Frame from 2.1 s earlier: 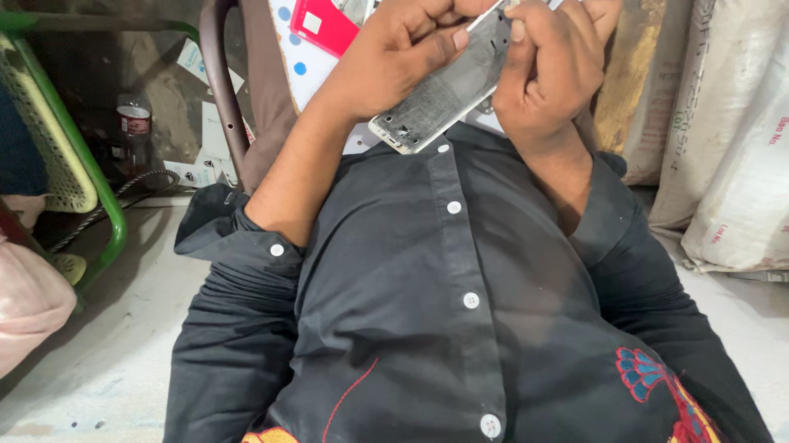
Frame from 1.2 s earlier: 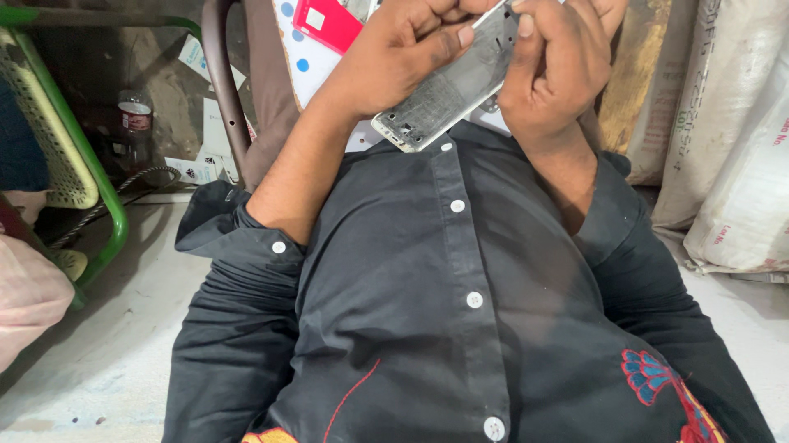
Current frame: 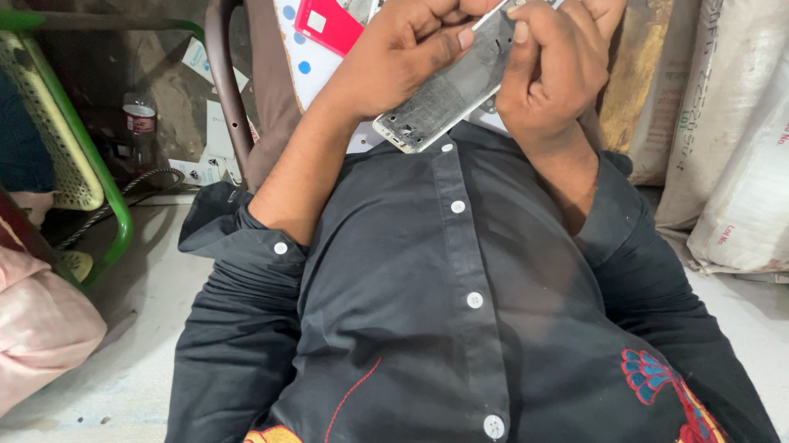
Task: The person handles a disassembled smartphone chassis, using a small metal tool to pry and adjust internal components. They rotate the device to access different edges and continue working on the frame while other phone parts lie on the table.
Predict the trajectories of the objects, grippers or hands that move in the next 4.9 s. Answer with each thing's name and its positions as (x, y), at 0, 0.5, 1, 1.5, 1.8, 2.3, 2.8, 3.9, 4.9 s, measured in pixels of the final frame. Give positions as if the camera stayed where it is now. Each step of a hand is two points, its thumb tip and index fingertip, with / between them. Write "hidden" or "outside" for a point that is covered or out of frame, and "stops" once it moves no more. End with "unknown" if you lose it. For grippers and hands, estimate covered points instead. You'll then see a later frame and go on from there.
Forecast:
right hand: (520, 18)/(513, 15) (519, 18)/(513, 14) (523, 16)/(514, 12) (525, 20)/(518, 13) (519, 15)/(511, 12) (529, 16)/(519, 9) (525, 10)/(518, 0) (522, 28)/(507, 21) (521, 8)/(514, 8)

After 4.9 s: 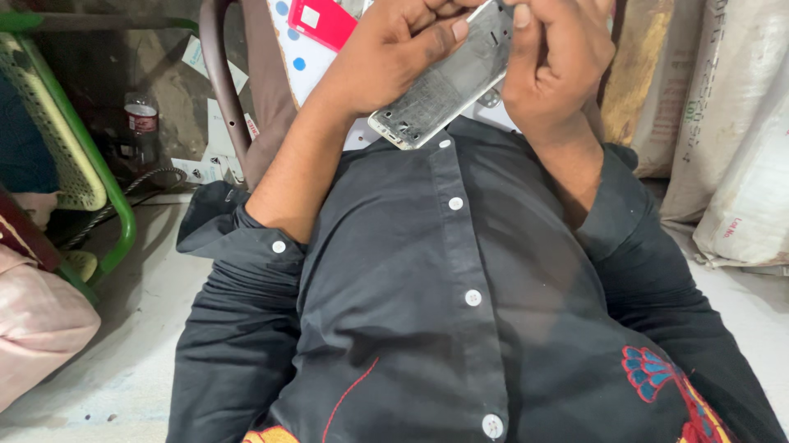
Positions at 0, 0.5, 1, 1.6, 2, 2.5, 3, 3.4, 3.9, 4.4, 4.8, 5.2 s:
left hand: (464, 25)/(487, 15) (464, 28)/(496, 8) (466, 29)/outside (467, 30)/(499, 1) (466, 29)/(497, 6) (467, 28)/(497, 8) (467, 31)/(499, 1) (464, 30)/outside (465, 31)/outside (468, 29)/(500, 2) (467, 31)/(502, 1) (467, 31)/outside

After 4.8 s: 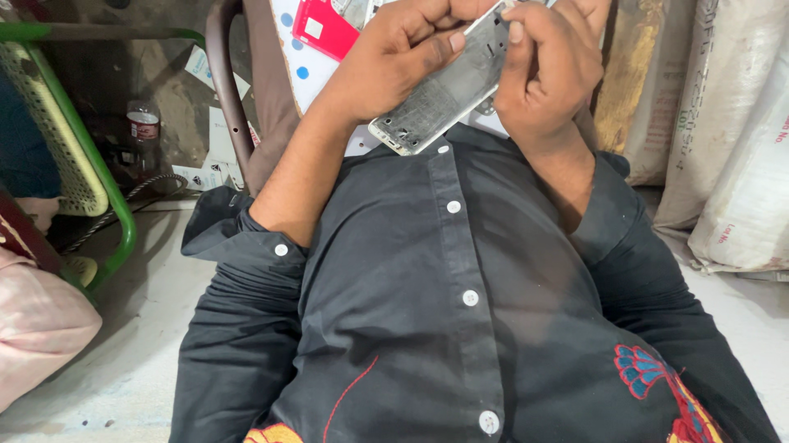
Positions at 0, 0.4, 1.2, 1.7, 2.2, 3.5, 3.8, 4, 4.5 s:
left hand: (465, 42)/(498, 14) (465, 42)/(497, 8) (460, 42)/(492, 14) (456, 38)/(483, 17) (454, 40)/(482, 13) (436, 35)/(427, 69) (442, 29)/(439, 65) (449, 28)/(450, 62) (447, 25)/(433, 70)
right hand: (515, 13)/(510, 10) (519, 10)/(511, 7) (511, 26)/(507, 22) (498, 29)/(491, 28) (520, 25)/(505, 6) (486, 57)/(476, 45) (512, 38)/(494, 18) (505, 41)/(492, 31) (516, 35)/(500, 18)

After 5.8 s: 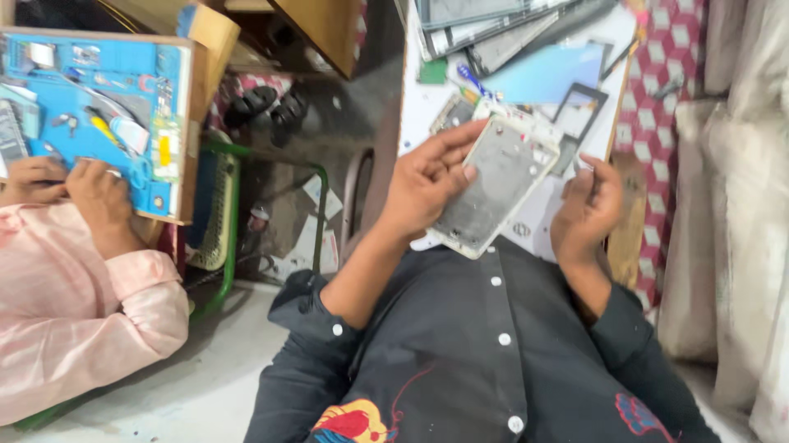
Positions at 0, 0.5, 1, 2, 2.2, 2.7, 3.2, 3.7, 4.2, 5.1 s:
white-edged grey smartphone chassis: (497, 185) (516, 228) (502, 177) (504, 174) (509, 180) (523, 191) (524, 198) (522, 198) (517, 198) (517, 207)
left hand: (473, 170)/(482, 124) (484, 209)/(505, 153) (495, 156)/(502, 114) (490, 137)/(490, 128) (504, 143)/(499, 146) (524, 170)/(523, 164) (494, 140)/(498, 136) (409, 126)/(381, 105) (413, 135)/(393, 127) (410, 143)/(400, 148)
right hand: (585, 170)/(582, 159) (564, 173)/(586, 150) (584, 149)/(582, 135) (581, 151)/(567, 138) (576, 157)/(567, 137) (603, 153)/(592, 127) (593, 143)/(583, 123) (590, 147)/(581, 127) (586, 147)/(576, 124) (588, 163)/(576, 146)

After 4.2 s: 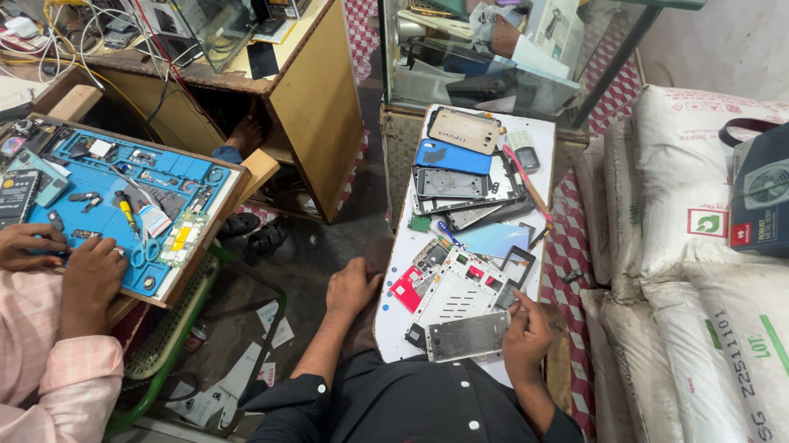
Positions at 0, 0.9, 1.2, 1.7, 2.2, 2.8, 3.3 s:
white-edged grey smartphone chassis: (470, 337) (470, 346) (466, 347) (467, 349) (476, 353) (477, 322) (475, 314)
left hand: (385, 273)/(368, 264) (381, 280)/(372, 282) (383, 276)/(377, 275) (381, 271)/(373, 273) (398, 297)/(404, 294) (441, 294)/(458, 305) (403, 277)/(459, 276)
right hand: (521, 301)/(513, 283) (523, 314)/(514, 299) (522, 313)/(512, 299) (522, 315)/(511, 301) (535, 310)/(531, 290) (539, 307)/(528, 292) (531, 313)/(521, 299)

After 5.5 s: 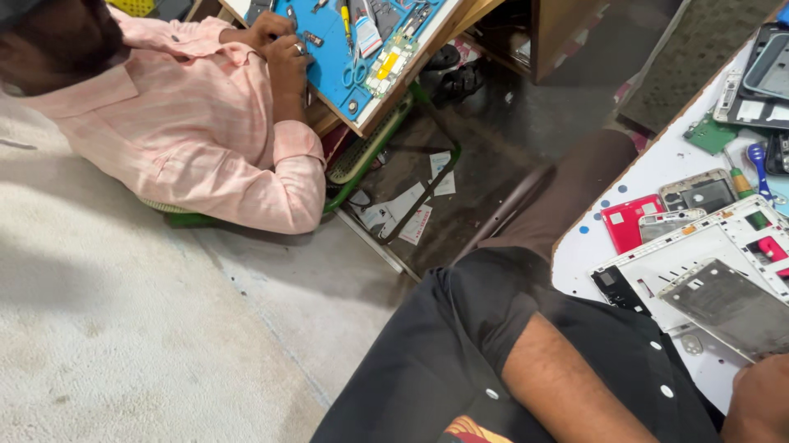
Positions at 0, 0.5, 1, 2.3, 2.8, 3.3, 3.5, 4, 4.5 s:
white-edged grey smartphone chassis: (737, 314) (728, 306) (718, 311) (703, 308) (718, 313) (733, 318) (717, 320) (695, 315) (691, 300)

